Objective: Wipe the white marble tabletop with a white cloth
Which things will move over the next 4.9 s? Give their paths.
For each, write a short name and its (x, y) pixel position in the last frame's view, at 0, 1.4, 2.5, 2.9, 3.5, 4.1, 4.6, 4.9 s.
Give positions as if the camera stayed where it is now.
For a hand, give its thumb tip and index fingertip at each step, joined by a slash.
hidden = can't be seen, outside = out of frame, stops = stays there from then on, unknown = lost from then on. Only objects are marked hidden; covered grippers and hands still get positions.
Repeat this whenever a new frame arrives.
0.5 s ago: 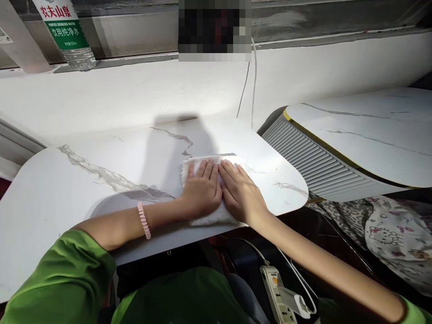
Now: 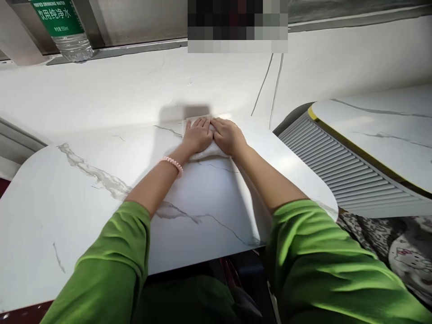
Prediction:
white folded cloth: (207, 139) (174, 159) (155, 229) (138, 168) (135, 159) (115, 236) (106, 158) (103, 166)
left hand: (209, 130)/(209, 120) (171, 152)/(172, 140) (152, 224)/(154, 197) (132, 165)/(137, 152) (130, 157)/(133, 145) (110, 229)/(113, 203) (95, 153)/(102, 143) (94, 164)/(100, 151)
right hand: (214, 131)/(208, 121) (178, 153)/(171, 141) (157, 227)/(151, 199) (138, 165)/(135, 152) (136, 158)/(133, 145) (114, 230)/(110, 204) (103, 153)/(100, 145) (100, 163)/(97, 152)

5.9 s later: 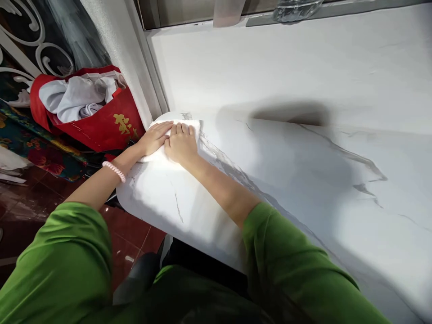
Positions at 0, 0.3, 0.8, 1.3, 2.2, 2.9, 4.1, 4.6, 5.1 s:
white folded cloth: (170, 141) (181, 126) (166, 152) (166, 189) (220, 143) (265, 183) (328, 264) (334, 154) (352, 169)
left hand: (168, 135)/(176, 126) (178, 120)/(186, 111) (164, 146)/(172, 134) (164, 182)/(173, 165) (219, 137)/(225, 125) (265, 177)/(270, 158) (340, 265)/(352, 229) (345, 148)/(346, 130) (369, 164)/(367, 141)
right hand: (169, 138)/(174, 126) (179, 120)/(184, 112) (165, 149)/(171, 134) (166, 188)/(173, 165) (225, 139)/(224, 127) (273, 184)/(267, 160) (343, 271)/(325, 222) (352, 151)/(341, 131) (372, 167)/(358, 144)

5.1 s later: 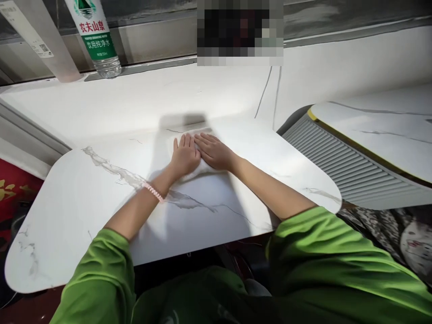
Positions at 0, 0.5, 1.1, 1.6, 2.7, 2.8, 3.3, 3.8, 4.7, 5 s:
white folded cloth: (196, 154) (279, 185) (245, 134) (238, 135) (214, 157) (209, 147) (206, 139) (206, 206) (174, 144) (175, 149)
left hand: (196, 150)/(193, 137) (285, 180)/(272, 159) (247, 129)/(243, 120) (241, 129)/(237, 120) (218, 152)/(214, 140) (212, 142)/(209, 132) (206, 132)/(204, 123) (210, 202)/(206, 179) (170, 136)/(172, 128) (172, 144)/(172, 134)
right hand: (199, 151)/(192, 140) (288, 178)/(269, 158) (251, 129)/(241, 121) (244, 129)/(234, 120) (221, 152)/(213, 141) (215, 141)/(208, 132) (209, 131)/(202, 124) (213, 199)/(202, 178) (175, 137)/(172, 129) (176, 144)/(173, 135)

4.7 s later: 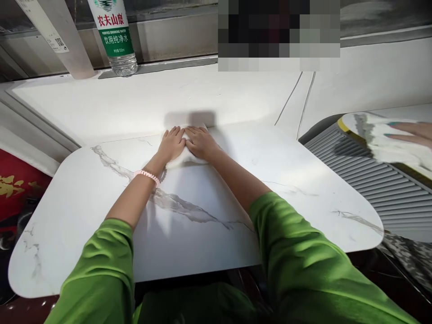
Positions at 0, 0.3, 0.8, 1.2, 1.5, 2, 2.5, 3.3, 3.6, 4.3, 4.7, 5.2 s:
white folded cloth: (186, 147) (187, 152) (185, 231) (165, 183) (158, 150) (159, 162) (145, 249) (132, 154) (131, 169) (95, 231) (106, 165) (99, 174)
left hand: (183, 138)/(185, 129) (184, 147)/(184, 136) (182, 226)/(186, 201) (162, 178)/(165, 164) (153, 146)/(157, 137) (154, 159)/(156, 148) (142, 245)/(147, 214) (127, 148)/(131, 140) (126, 166)/(130, 154) (87, 225)/(94, 203) (99, 160)/(105, 150) (94, 170)/(101, 158)
right hand: (188, 139)/(184, 130) (189, 147)/(185, 137) (186, 231)/(182, 202) (168, 179)/(164, 164) (159, 147)/(155, 139) (159, 160)/(156, 148) (146, 248)/(140, 217) (132, 149)/(130, 141) (131, 167)/(130, 155) (90, 227)/(90, 204) (102, 161)/(103, 153) (96, 172)/(98, 158)

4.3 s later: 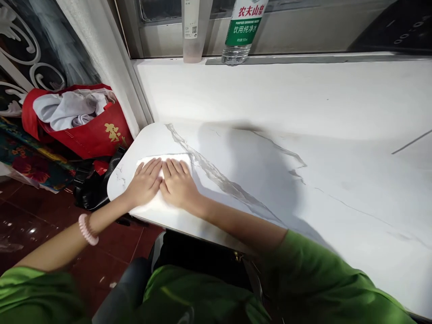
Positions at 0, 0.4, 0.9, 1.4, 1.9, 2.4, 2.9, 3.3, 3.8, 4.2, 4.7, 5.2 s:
white folded cloth: (161, 184) (174, 138) (168, 143) (136, 183) (156, 148) (164, 136) (178, 200) (188, 160) (204, 137) (227, 201) (242, 167) (246, 142)
left hand: (159, 176)/(164, 163) (170, 131)/(175, 124) (166, 138)/(172, 130) (134, 177)/(141, 163) (153, 144)/(160, 135) (163, 132)/(168, 125) (175, 190)/(180, 174) (185, 156)/(189, 146) (203, 133)/(207, 125) (227, 191)/(231, 174) (244, 161)/(247, 150) (246, 138)/(250, 130)
right hand: (162, 179)/(163, 162) (174, 132)/(175, 126) (168, 140)/(172, 129) (134, 180)/(141, 162) (155, 144)/(158, 136) (166, 131)/(169, 125) (178, 194)/(179, 173) (190, 158)/(190, 144) (208, 134)/(207, 125) (232, 196)/(230, 175) (248, 163)/(245, 149) (253, 140)/(249, 130)

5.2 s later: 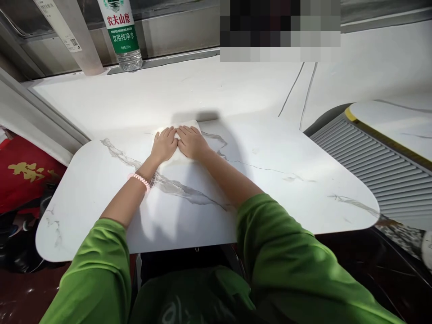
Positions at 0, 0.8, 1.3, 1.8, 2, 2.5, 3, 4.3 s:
white folded cloth: (177, 142) (211, 154) (206, 137) (294, 198) (307, 188) (264, 132) (258, 136) (231, 132)
left hand: (174, 139)/(177, 130) (209, 149)/(211, 137) (204, 133)/(205, 124) (297, 191)/(292, 170) (308, 180)/(302, 160) (268, 124)/(263, 115) (263, 129)/(259, 120) (233, 122)/(232, 113)
right hand: (180, 140)/(177, 131) (214, 150)/(209, 138) (209, 133)/(205, 124) (300, 192)/(286, 172) (315, 179)/(296, 161) (271, 126)/(261, 116) (265, 132)/(258, 121) (238, 122)/(229, 118)

